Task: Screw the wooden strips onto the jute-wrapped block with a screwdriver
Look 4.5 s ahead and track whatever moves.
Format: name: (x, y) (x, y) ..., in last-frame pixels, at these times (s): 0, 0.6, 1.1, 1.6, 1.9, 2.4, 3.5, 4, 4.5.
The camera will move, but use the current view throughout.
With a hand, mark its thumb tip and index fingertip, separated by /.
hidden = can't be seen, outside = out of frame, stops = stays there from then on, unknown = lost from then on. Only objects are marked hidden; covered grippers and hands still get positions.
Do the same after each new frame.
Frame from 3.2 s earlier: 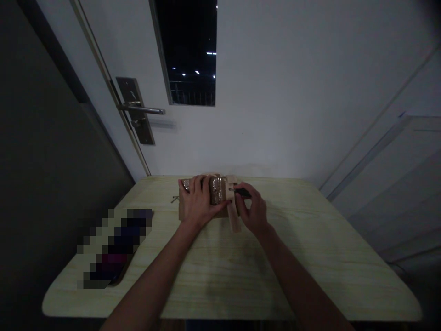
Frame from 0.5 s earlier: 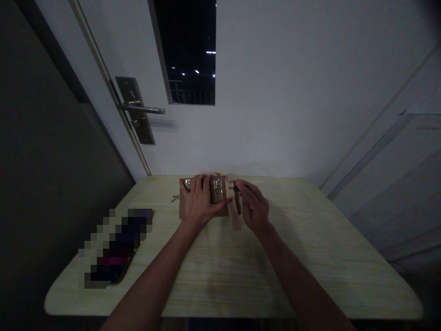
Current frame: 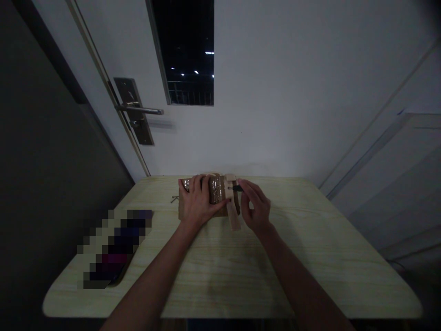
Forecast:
right hand: (244, 196)/(238, 181) (239, 197)/(233, 186) (237, 198)/(232, 184) (238, 198)/(231, 187) (237, 196)/(231, 189) (237, 196)/(230, 186) (239, 197)/(234, 186) stops

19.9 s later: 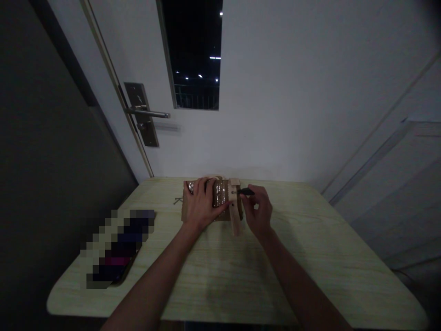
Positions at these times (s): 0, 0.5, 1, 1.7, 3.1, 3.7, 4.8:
jute-wrapped block with wooden strips: (212, 200) (212, 200) (212, 200) (215, 211) stops
left hand: (230, 201)/(216, 180) (230, 201)/(216, 180) (230, 201)/(216, 180) (234, 212)/(225, 192) (238, 217)/(237, 200) stops
right hand: (244, 196)/(245, 187) (246, 197)/(242, 187) (243, 198)/(243, 189) (244, 192)/(248, 175) (245, 192)/(243, 177) (246, 192)/(247, 176) (243, 191)/(244, 178)

